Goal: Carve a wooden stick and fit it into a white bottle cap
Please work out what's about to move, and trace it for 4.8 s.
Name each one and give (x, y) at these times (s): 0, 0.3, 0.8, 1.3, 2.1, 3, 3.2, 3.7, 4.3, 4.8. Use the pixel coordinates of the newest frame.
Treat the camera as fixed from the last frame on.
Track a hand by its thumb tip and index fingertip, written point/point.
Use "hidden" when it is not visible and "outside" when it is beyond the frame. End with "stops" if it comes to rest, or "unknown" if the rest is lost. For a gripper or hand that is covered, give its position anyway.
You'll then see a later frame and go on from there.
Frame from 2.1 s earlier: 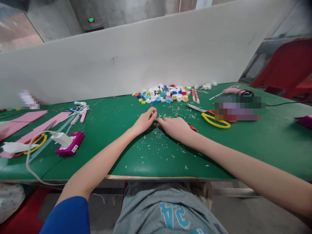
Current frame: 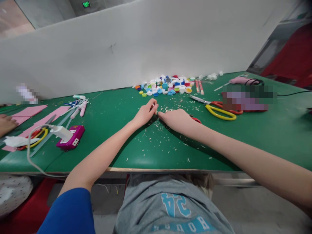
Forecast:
red utility knife: (195, 120) (193, 120) (163, 116) (196, 119) (195, 119) stops

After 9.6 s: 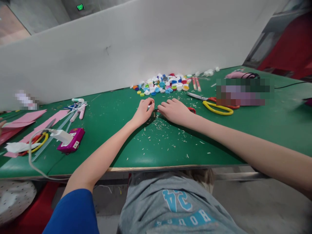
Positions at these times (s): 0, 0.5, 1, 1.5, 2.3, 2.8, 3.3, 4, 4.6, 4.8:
red utility knife: (191, 110) (192, 110) (191, 111) (196, 112) (201, 111) (193, 128) (173, 110) (171, 103) (167, 107) (164, 107)
left hand: (154, 104)/(155, 106) (154, 104)/(154, 106) (153, 103)/(154, 105) (152, 104)/(148, 105) (157, 107)/(157, 107) (158, 106)/(157, 105) (154, 103)/(154, 103) (154, 104)/(154, 104) (167, 106)/(162, 110) (169, 107)/(163, 111)
right hand: (159, 111)/(161, 110) (159, 111)/(161, 110) (159, 112)/(161, 111) (165, 109)/(166, 109) (167, 104)/(169, 106) (166, 103)/(168, 105) (175, 109)/(179, 109) (166, 103)/(169, 105) (164, 108)/(165, 109) (165, 111)/(165, 111)

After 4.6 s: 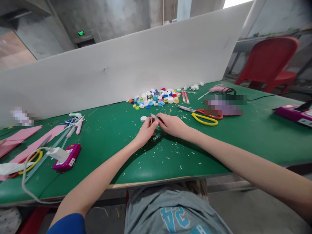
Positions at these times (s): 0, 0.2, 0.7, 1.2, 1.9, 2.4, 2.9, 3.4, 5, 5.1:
red utility knife: (159, 120) (157, 120) (156, 121) (157, 122) (157, 121) (158, 119) (156, 121) (156, 121) (159, 118) (163, 114)
left hand: (158, 119)/(155, 123) (161, 121)/(156, 123) (161, 122)/(156, 125) (162, 122)/(155, 126) (161, 122)/(154, 127) (160, 121)/(150, 128) (160, 121)/(153, 126) (160, 122)/(156, 125) (160, 120)/(150, 128) (154, 118)/(149, 126)
right hand: (157, 121)/(157, 122) (158, 123)/(158, 123) (159, 124)/(159, 124) (160, 125)/(159, 124) (160, 125)/(159, 122) (159, 121)/(161, 121) (158, 123)/(159, 122) (158, 124)/(159, 123) (160, 120)/(164, 120) (161, 115)/(167, 117)

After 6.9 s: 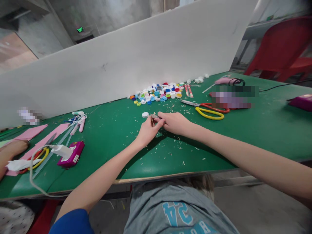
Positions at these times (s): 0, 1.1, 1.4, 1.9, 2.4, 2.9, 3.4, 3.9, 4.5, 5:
red utility knife: (157, 118) (157, 118) (157, 118) (157, 117) (157, 118) (157, 117) (163, 111) (163, 111) (159, 117) (158, 118)
left hand: (163, 119)/(156, 124) (163, 119)/(156, 125) (163, 118)/(156, 125) (163, 118)/(155, 126) (163, 117)/(157, 125) (163, 117)/(154, 126) (162, 118)/(151, 126) (155, 117)/(155, 122) (156, 115)/(156, 121) (159, 117)/(157, 122)
right hand: (160, 121)/(160, 122) (161, 121)/(160, 120) (161, 121)/(160, 120) (161, 121)/(161, 119) (162, 121)/(161, 119) (162, 120)/(162, 118) (160, 112)/(166, 115) (159, 111)/(165, 116) (156, 117)/(163, 120) (159, 121)/(161, 122)

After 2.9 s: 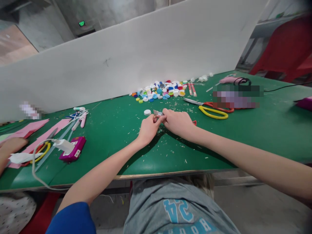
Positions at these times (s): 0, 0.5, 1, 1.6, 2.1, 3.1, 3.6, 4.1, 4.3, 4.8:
red utility knife: (160, 114) (165, 109) (165, 109) (161, 114) stops
left hand: (166, 114)/(156, 124) (165, 116)/(154, 123) (157, 115)/(157, 120) (159, 113)/(158, 118) (162, 115)/(160, 120) (167, 116)/(159, 121) stops
right hand: (165, 118)/(165, 116) (163, 110)/(169, 113) (162, 109)/(167, 114) (159, 115)/(165, 118) (161, 118)/(163, 120) (160, 118)/(163, 120) (161, 119)/(164, 120) (161, 118)/(164, 119) (161, 118)/(165, 119) (163, 118)/(164, 118)

